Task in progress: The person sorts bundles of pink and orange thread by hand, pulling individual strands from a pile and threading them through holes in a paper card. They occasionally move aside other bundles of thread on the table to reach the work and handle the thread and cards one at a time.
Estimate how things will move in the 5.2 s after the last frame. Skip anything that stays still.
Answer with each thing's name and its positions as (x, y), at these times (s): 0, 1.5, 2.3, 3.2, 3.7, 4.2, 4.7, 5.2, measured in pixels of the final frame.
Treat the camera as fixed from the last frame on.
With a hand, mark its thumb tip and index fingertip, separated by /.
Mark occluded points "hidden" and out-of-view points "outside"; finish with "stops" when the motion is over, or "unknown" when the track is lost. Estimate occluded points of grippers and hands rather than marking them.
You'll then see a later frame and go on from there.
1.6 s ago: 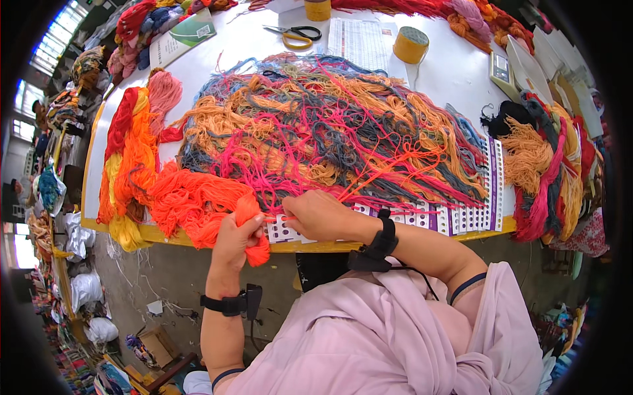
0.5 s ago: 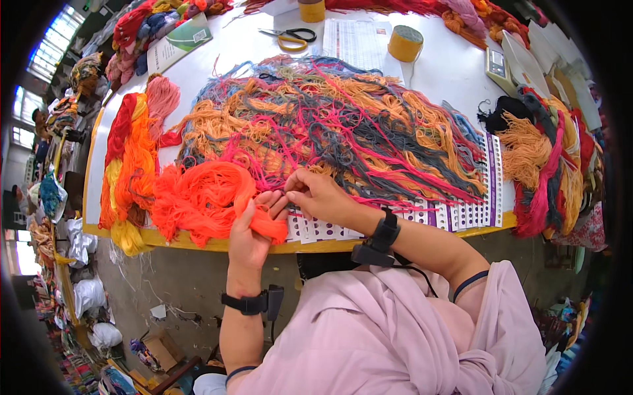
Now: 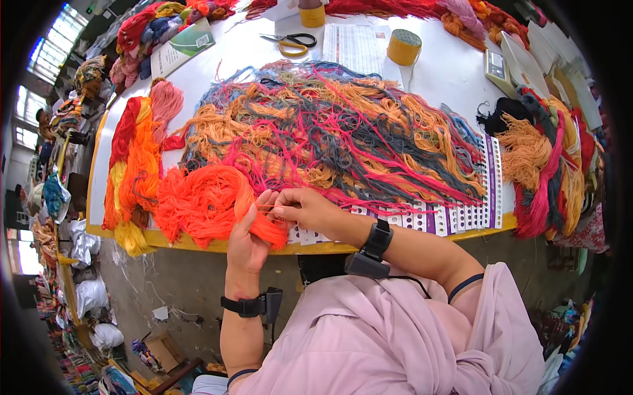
neon orange thread bundle: (210, 203) (203, 218) (211, 220) (176, 204) (218, 213) (214, 212) (211, 211) (190, 215)
neon orange thread strands: hidden (414, 166) (396, 174) (252, 214) hidden hidden hidden hidden
neon orange thread strands: hidden hidden hidden hidden hidden hidden (273, 215) (327, 196)
left hand: (252, 205)/(268, 192) (251, 212)/(264, 218) (277, 222)/(277, 222) (146, 174)/(155, 168) (263, 205)/(286, 194) (261, 206)/(283, 196) (247, 207)/(263, 204) (150, 205)/(154, 207)
right hand: (277, 209)/(278, 214) (335, 213)/(331, 205) (300, 218)/(305, 215) (305, 217)/(310, 227) (284, 222)/(288, 221) (284, 220)/(286, 222) (291, 220)/(294, 221) (402, 154)/(412, 164)

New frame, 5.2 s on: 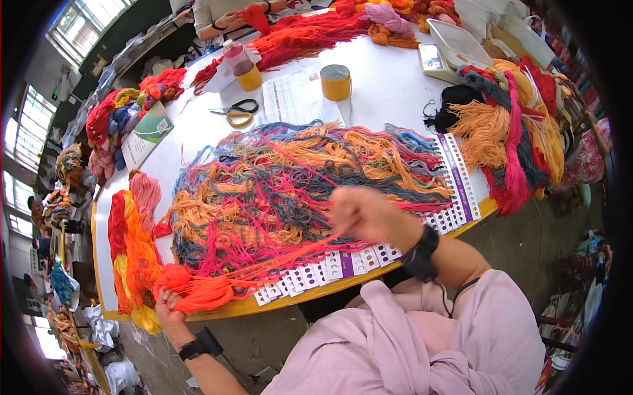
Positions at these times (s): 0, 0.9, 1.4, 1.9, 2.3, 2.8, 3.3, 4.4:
neon orange thread bundle: (195, 289) (213, 285) (213, 285) (215, 284) (217, 286) (215, 286) (216, 283) (219, 280)
neon orange thread strands: (292, 255) (336, 203) (339, 205) (335, 203) (339, 202) (336, 209) (269, 275) hidden
left hand: (158, 288)/(161, 289) (269, 280)/(281, 282) (281, 280)/(287, 282) (280, 279)/(282, 277) (283, 280)/(283, 279) (275, 276)/(275, 278) (211, 267)/(214, 267) (251, 264)/(268, 253)
right hand: (347, 198)/(357, 204) (299, 275)/(303, 274) (302, 274)/(304, 274) (298, 270)/(300, 269) (292, 271)/(293, 268) (293, 274)/(298, 270) (297, 274)/(304, 278) (282, 268)/(283, 270)

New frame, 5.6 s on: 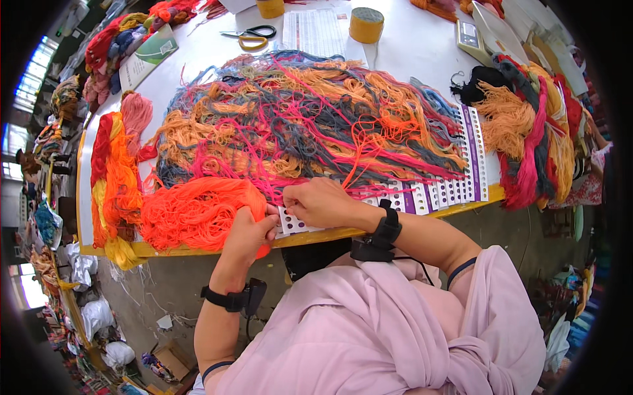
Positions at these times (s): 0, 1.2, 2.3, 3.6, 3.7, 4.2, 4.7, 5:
neon orange thread bundle: (200, 212) (201, 211) (170, 200) (204, 208) (204, 208) (199, 208) (185, 206) (205, 204)
neon orange thread strands: (368, 146) (369, 154) (241, 206) hidden hidden hidden hidden hidden
neon orange thread strands: hidden hidden hidden hidden (267, 201) (297, 172) (437, 135) (410, 158)
left hand: (277, 214)/(278, 215) (272, 213)/(275, 214) (164, 167)/(174, 166) (249, 191)/(271, 177) (248, 191)/(271, 177) (170, 193)/(178, 196) (229, 196)/(238, 200) (275, 208)/(287, 210)
right hand: (293, 208)/(295, 205) (294, 213)/(303, 212) (303, 208)/(311, 215) (268, 210)/(270, 214) (269, 207)/(272, 212) (349, 163)/(340, 170) (411, 151)/(408, 145) (310, 207)/(312, 206)

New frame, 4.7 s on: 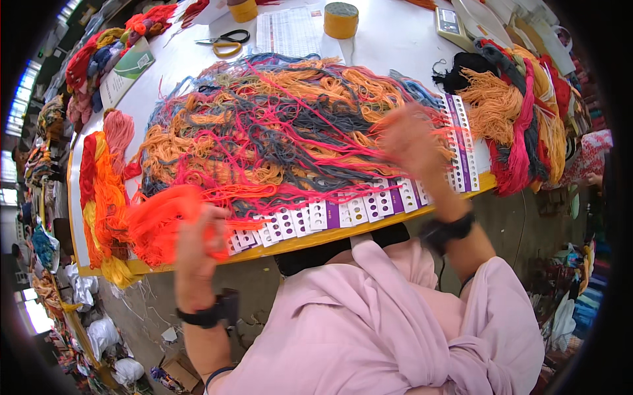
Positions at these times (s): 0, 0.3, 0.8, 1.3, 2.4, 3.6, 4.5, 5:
neon orange thread bundle: (170, 224) (189, 220) (195, 222) (193, 220) (194, 221) (192, 223) (192, 222) (192, 227)
neon orange thread strands: (420, 128) (394, 154) (390, 157) (391, 160) hidden hidden hidden hidden
neon orange thread strands: hidden hidden hidden hidden hidden (259, 203) (263, 207) (293, 176)
left hand: (212, 210)/(222, 213) (259, 217)/(272, 218) (281, 220)/(280, 221) (256, 214)/(261, 217) (238, 199)/(261, 181) (230, 202)/(253, 184) (242, 203)/(244, 181) (214, 230)/(216, 215)
right hand: (393, 147)/(390, 141) (295, 213)/(297, 211) (290, 212)/(292, 208) (293, 222)/(302, 218) (266, 221)/(268, 222) (259, 214)/(260, 218) (273, 217)/(275, 221) (357, 140)/(339, 148)

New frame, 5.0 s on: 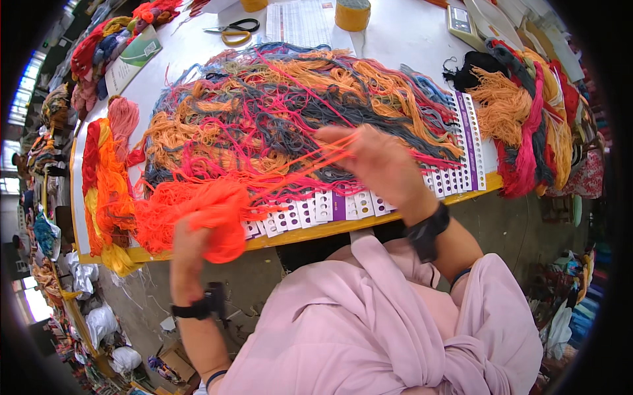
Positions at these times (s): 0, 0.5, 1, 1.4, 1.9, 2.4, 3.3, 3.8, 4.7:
neon orange thread bundle: (196, 215) (159, 212) (202, 209) (204, 211) (205, 209) (205, 210) (204, 209) (205, 208) (156, 205)
neon orange thread strands: (302, 166) (442, 129) (422, 157) (423, 157) (423, 157) (424, 157) (422, 157) (421, 156) (236, 189)
left hand: (218, 219)/(220, 203) (179, 196)/(182, 201) (295, 208)/(300, 206) (297, 208)/(295, 211) (286, 207)/(283, 205) (294, 207)/(295, 201) (283, 209)/(284, 212) (275, 203)/(278, 197) (117, 162)/(122, 159)
right hand: (368, 132)/(350, 139) (420, 145)/(416, 143) (311, 198)/(313, 197) (309, 202)/(313, 198) (309, 204)/(314, 198) (313, 202)/(316, 197) (312, 205)/(318, 200) (311, 204)/(317, 200) (316, 202)/(320, 206)

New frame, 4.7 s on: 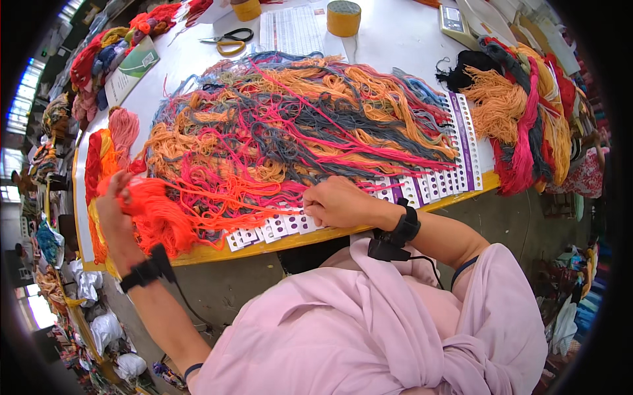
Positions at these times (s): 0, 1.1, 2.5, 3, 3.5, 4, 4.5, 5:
neon orange thread bundle: (156, 214) (208, 211) (205, 213) (206, 212) (208, 213) (157, 226) (208, 211) (210, 215)
neon orange thread strands: hidden hidden (285, 206) (287, 205) (284, 206) (418, 127) (408, 137) (409, 138)
left hand: (117, 174)/(122, 171) (267, 191)/(290, 179) (279, 206)/(273, 184) (275, 203)/(268, 181) (275, 204)/(276, 186) (90, 219)/(92, 209) (291, 209)/(300, 213) (312, 212)/(313, 214)
right hand: (311, 207)/(316, 211) (284, 207)/(288, 210) (293, 209)/(291, 209) (298, 202)/(297, 208) (292, 214)/(295, 214) (534, 117)/(533, 121) (354, 229)/(347, 219) (327, 205)/(330, 205)

